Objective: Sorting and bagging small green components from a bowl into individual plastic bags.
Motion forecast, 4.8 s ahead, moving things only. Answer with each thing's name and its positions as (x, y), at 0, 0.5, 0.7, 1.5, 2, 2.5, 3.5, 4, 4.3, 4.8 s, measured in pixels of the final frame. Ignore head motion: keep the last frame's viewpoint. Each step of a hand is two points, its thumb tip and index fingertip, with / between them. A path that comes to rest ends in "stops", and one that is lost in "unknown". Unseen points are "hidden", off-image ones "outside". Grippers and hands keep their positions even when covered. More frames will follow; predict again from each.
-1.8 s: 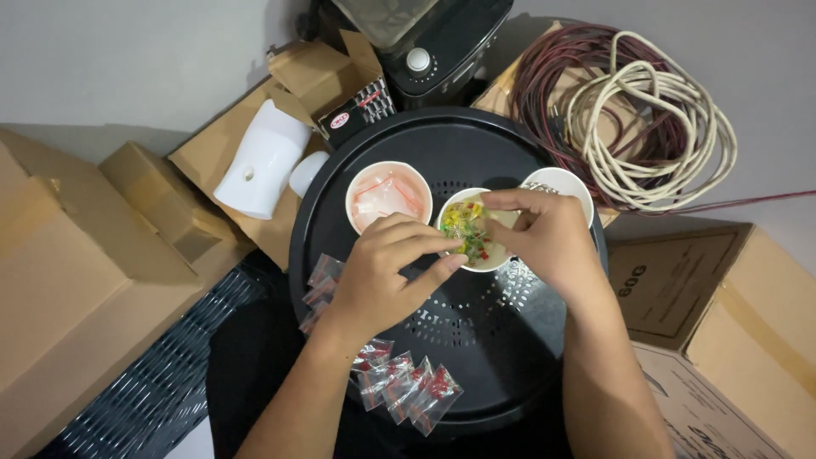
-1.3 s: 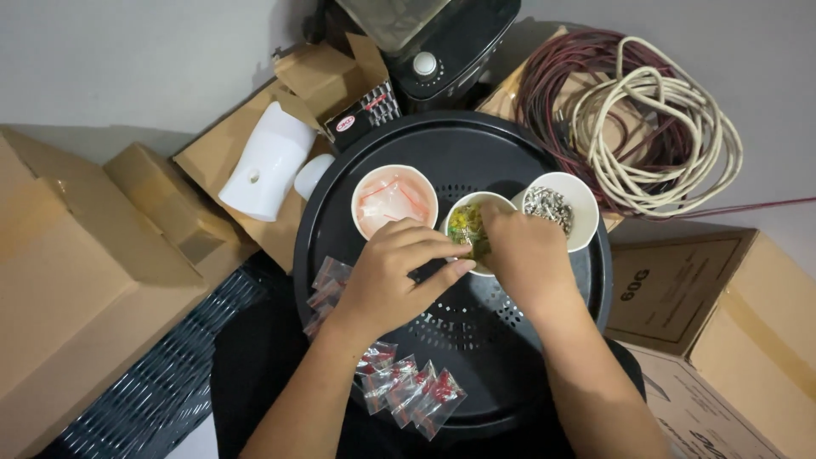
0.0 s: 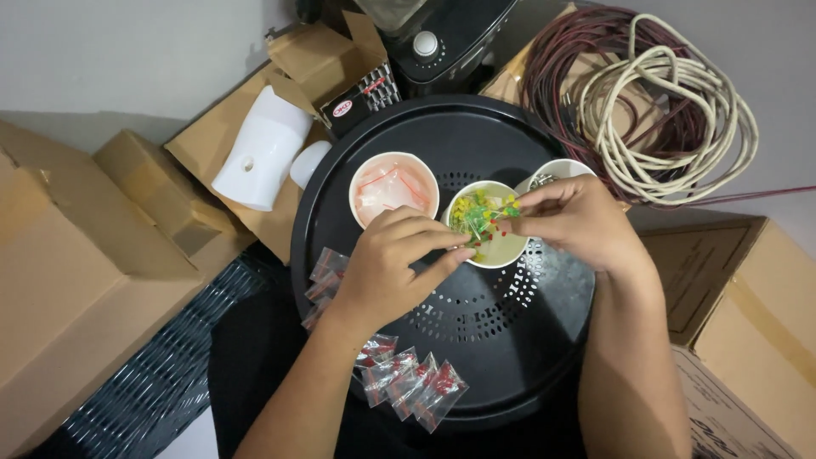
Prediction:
red LED: hidden (479, 237) (487, 245) (471, 317) (462, 357) (461, 356) hidden hidden hidden hidden
left hand: (471, 248)/(473, 238) (467, 236)/(474, 233) (477, 240)/(483, 236) (445, 254)/(440, 259) (442, 286)/(441, 297) (449, 348)/(452, 341) (401, 278)/(403, 287) (409, 272)/(409, 274) (426, 270)/(420, 272) (485, 249)/(477, 244)
right hand: (511, 231)/(511, 210) (501, 241)/(497, 223) (500, 245)/(496, 225) (506, 232)/(503, 212) (507, 231)/(504, 211) (504, 231)/(500, 211) (501, 237)/(497, 215) (504, 235)/(500, 213) (505, 234)/(500, 213) (505, 226)/(502, 209)

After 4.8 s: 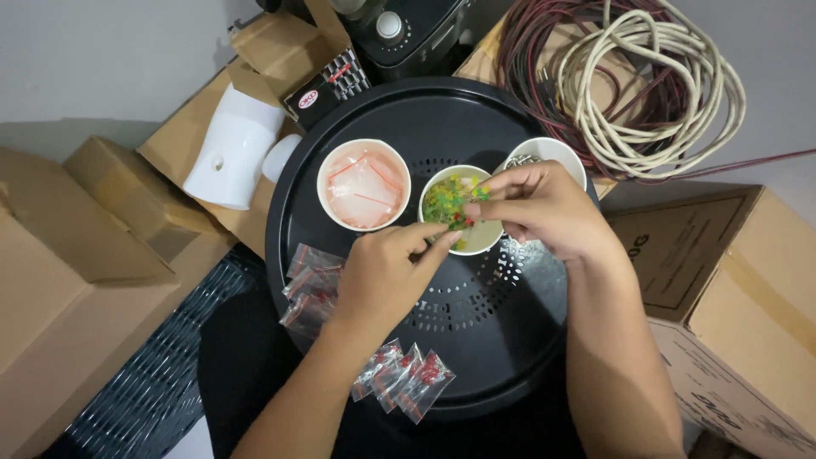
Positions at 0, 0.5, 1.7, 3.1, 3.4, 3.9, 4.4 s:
left hand: (452, 237)/(445, 232) (452, 228)/(444, 219) (457, 229)/(449, 223) (389, 263)/(379, 282) (413, 254)/(408, 261) (454, 232)/(448, 226) (450, 234)/(447, 231)

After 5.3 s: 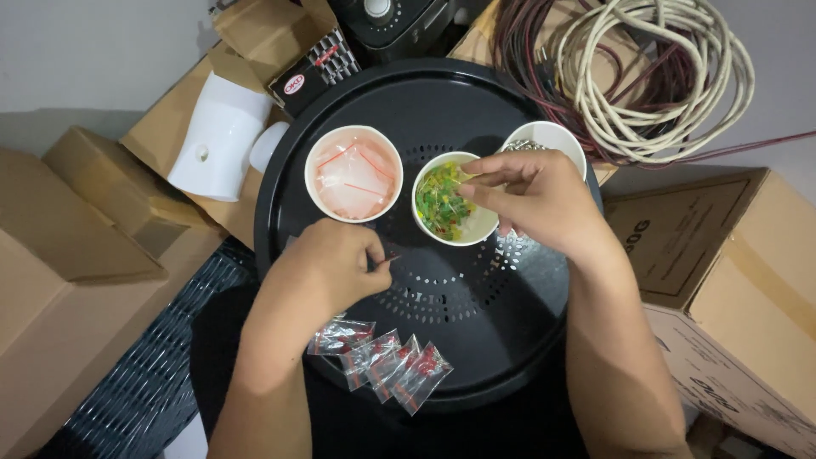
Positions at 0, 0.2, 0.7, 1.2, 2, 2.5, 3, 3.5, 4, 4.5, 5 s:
red LED: hidden hidden hidden hidden (474, 209) (450, 214) (442, 212) (450, 229) hidden hidden hidden
left hand: (383, 267)/(379, 271) (381, 270)/(375, 289) (399, 259)/(393, 274) (419, 252)/(419, 249) (443, 239)/(434, 238) (445, 216)/(438, 213) (431, 217)/(437, 215) (435, 238)/(437, 239) (384, 269)/(369, 295) (427, 223)/(424, 237) (433, 206)/(434, 207)
right hand: (474, 196)/(466, 169) (474, 189)/(468, 166) (469, 206)/(461, 196) (463, 218)/(457, 217) (479, 200)/(468, 166) (462, 202)/(448, 175) (458, 200)/(449, 169) (470, 193)/(464, 165) (467, 198)/(462, 169) (467, 215)/(472, 187) (462, 229)/(480, 197)

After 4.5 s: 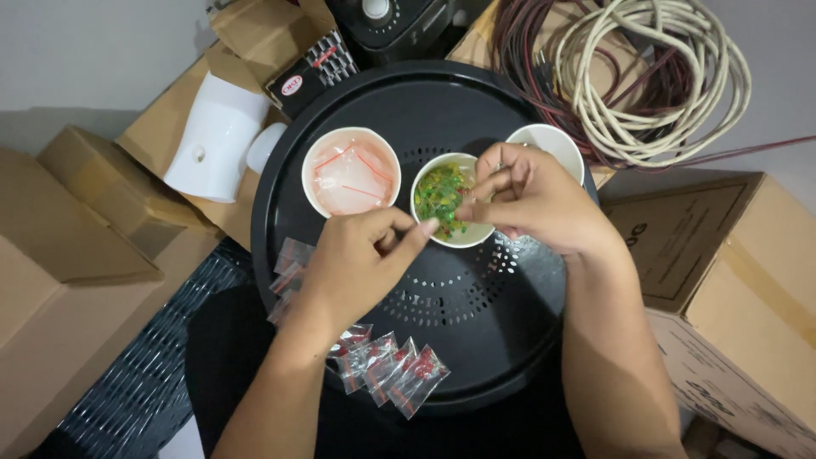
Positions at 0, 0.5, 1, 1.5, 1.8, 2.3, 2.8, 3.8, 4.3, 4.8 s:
red LED: hidden (441, 220) (429, 207) (426, 205) (434, 207) (444, 195) hidden hidden hidden hidden
left hand: (425, 225)/(422, 239) (431, 208)/(431, 209) (409, 196)/(411, 200) (405, 190)/(412, 197) (417, 198)/(420, 203) (429, 203)/(435, 206) (407, 194)/(410, 192) (408, 266)/(408, 271) (406, 270)/(408, 269) (422, 283)/(418, 267)
right hand: (465, 218)/(470, 190) (460, 231)/(478, 200) (469, 212)/(471, 188) (464, 213)/(452, 186) (444, 221)/(442, 205) (445, 207)/(443, 192) (464, 196)/(460, 180) (463, 172)/(461, 144) (466, 167)/(463, 140) (477, 198)/(476, 187)

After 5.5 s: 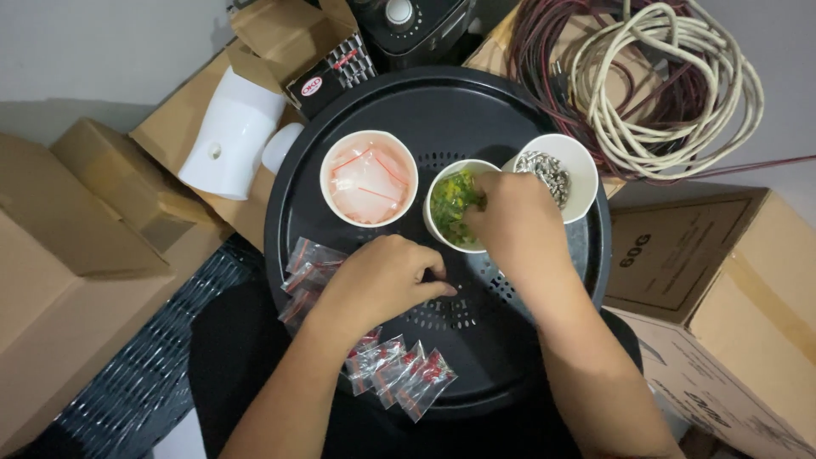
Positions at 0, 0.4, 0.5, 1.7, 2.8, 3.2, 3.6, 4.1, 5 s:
red LED: hidden hidden hidden hidden hidden hidden (479, 198) (450, 225) (421, 285)
tangled clump of green and yellow LEDs: hidden (475, 197) (474, 196) (467, 203) (463, 206) (459, 206) (464, 206) (454, 211) (462, 208)
left hand: (442, 290)/(442, 279) (456, 272)/(453, 267) (454, 268)/(451, 266) (458, 258)/(452, 255) (462, 258)/(458, 257) (461, 254)/(456, 255) (449, 230)/(450, 215) (453, 231)/(445, 222) (414, 283)/(402, 299)
right hand: (479, 216)/(481, 206) (481, 217)/(486, 191) (482, 217)/(478, 193) (483, 193)/(476, 156) (487, 193)/(473, 192) (490, 193)/(469, 161) (484, 189)/(474, 175) (475, 217)/(473, 197) (487, 179)/(481, 176)

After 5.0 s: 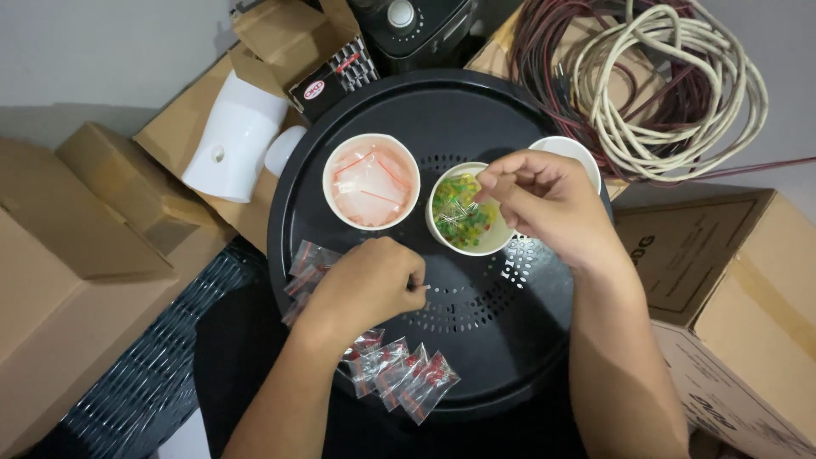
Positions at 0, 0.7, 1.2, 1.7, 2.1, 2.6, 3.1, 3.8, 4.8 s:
left hand: (415, 286)/(403, 302) (448, 291)/(439, 278) (448, 288)/(449, 278) (451, 277)/(450, 272) (452, 274)/(449, 269) (446, 268)/(445, 264) (455, 270)/(451, 269) (455, 249)/(450, 248) (464, 256)/(458, 257)
right hand: (487, 182)/(481, 179) (495, 225)/(483, 211) (481, 223)/(474, 208) (490, 198)/(492, 176) (488, 214)/(484, 193) (474, 205)/(467, 182) (489, 202)/(480, 170) (488, 196)/(487, 168) (477, 207)/(468, 183)

